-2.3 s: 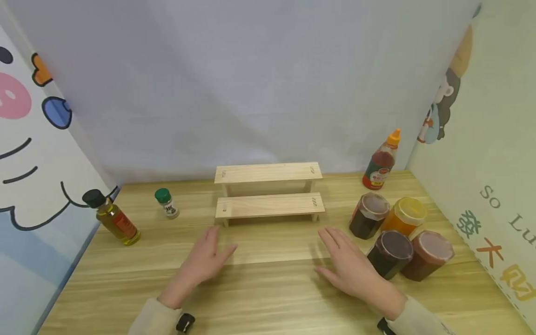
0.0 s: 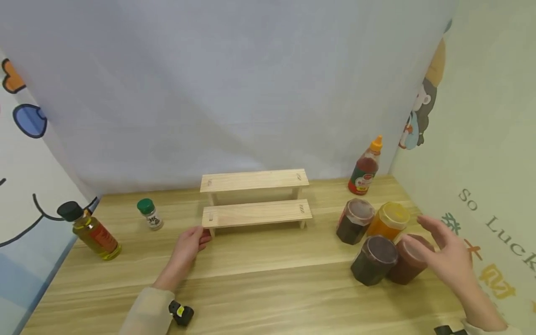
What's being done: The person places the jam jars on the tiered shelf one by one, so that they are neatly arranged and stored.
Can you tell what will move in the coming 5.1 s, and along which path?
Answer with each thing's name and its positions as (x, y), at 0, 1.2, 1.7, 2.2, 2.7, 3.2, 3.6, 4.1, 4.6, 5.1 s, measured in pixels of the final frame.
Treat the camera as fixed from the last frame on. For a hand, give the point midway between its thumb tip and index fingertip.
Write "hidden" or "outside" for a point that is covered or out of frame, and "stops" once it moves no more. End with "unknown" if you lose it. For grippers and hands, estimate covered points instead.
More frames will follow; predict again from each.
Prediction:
red jam jar: (410, 260) (410, 260) (411, 258) (410, 257) (415, 251) (438, 235) (412, 210) (372, 202) (332, 197) (303, 187)
right hand: (401, 224) (394, 250) (394, 255) (393, 254) (398, 248) (418, 232) (395, 210) (359, 203) (320, 196) (294, 187)

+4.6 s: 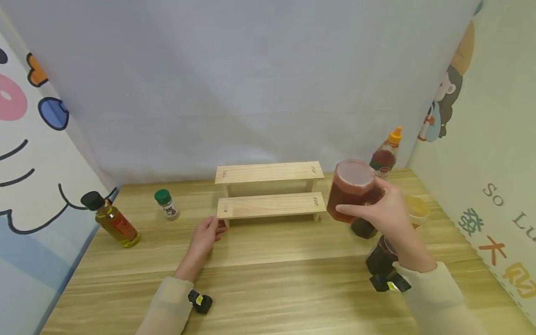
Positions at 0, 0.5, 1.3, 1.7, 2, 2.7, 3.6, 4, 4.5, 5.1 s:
red jam jar: (351, 191) (321, 180) (284, 168) (267, 160) (254, 158) (244, 157) stops
right hand: (337, 190) (309, 180) (276, 169) (259, 161) (248, 159) (239, 156) (265, 166) (292, 177) (332, 173) (370, 182)

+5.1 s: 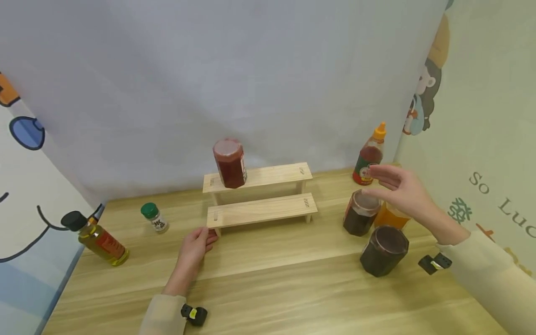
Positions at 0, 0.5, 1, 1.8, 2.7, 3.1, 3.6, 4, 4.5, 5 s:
yellow jam jar: (394, 213) (394, 213) (394, 213) (396, 211) (396, 210) (399, 209) (405, 198) (409, 184) (398, 168) (368, 159)
right hand: (358, 179) (383, 185) (392, 194) (388, 214) (383, 215) (385, 213) (390, 202) (394, 188) (383, 173) (352, 163)

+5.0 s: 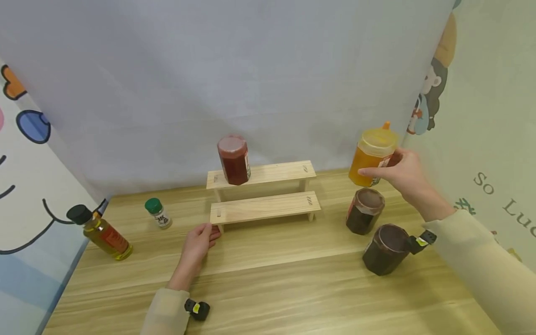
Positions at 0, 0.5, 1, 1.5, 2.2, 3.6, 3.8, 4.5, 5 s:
yellow jam jar: (373, 158) (335, 158) (304, 155) (287, 155) (283, 153) stops
right hand: (356, 162) (320, 160) (293, 157) (278, 157) (274, 156) (326, 170) (335, 177) (370, 192) (378, 215)

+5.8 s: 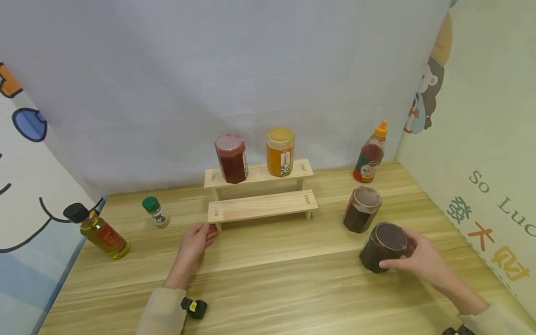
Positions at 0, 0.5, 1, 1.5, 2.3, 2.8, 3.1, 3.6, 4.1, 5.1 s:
dark purple jam jar: (384, 248) (384, 247) (380, 245) (368, 238) (325, 216) (287, 205) (267, 198) (250, 196) (239, 194) (237, 194)
right hand: (373, 241) (369, 247) (365, 244) (354, 234) (315, 215) (279, 205) (260, 199) (245, 198) (234, 195) (250, 195)

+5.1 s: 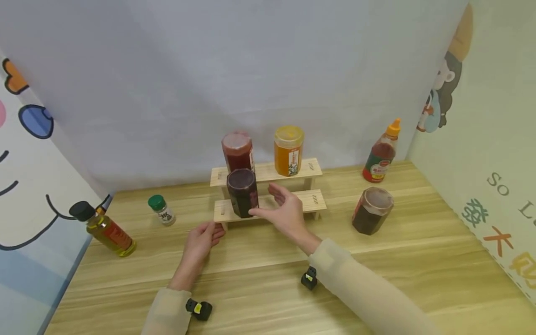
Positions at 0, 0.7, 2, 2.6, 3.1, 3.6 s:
right hand: (257, 195) (285, 202) (361, 191) (369, 200) (362, 208) (361, 211)

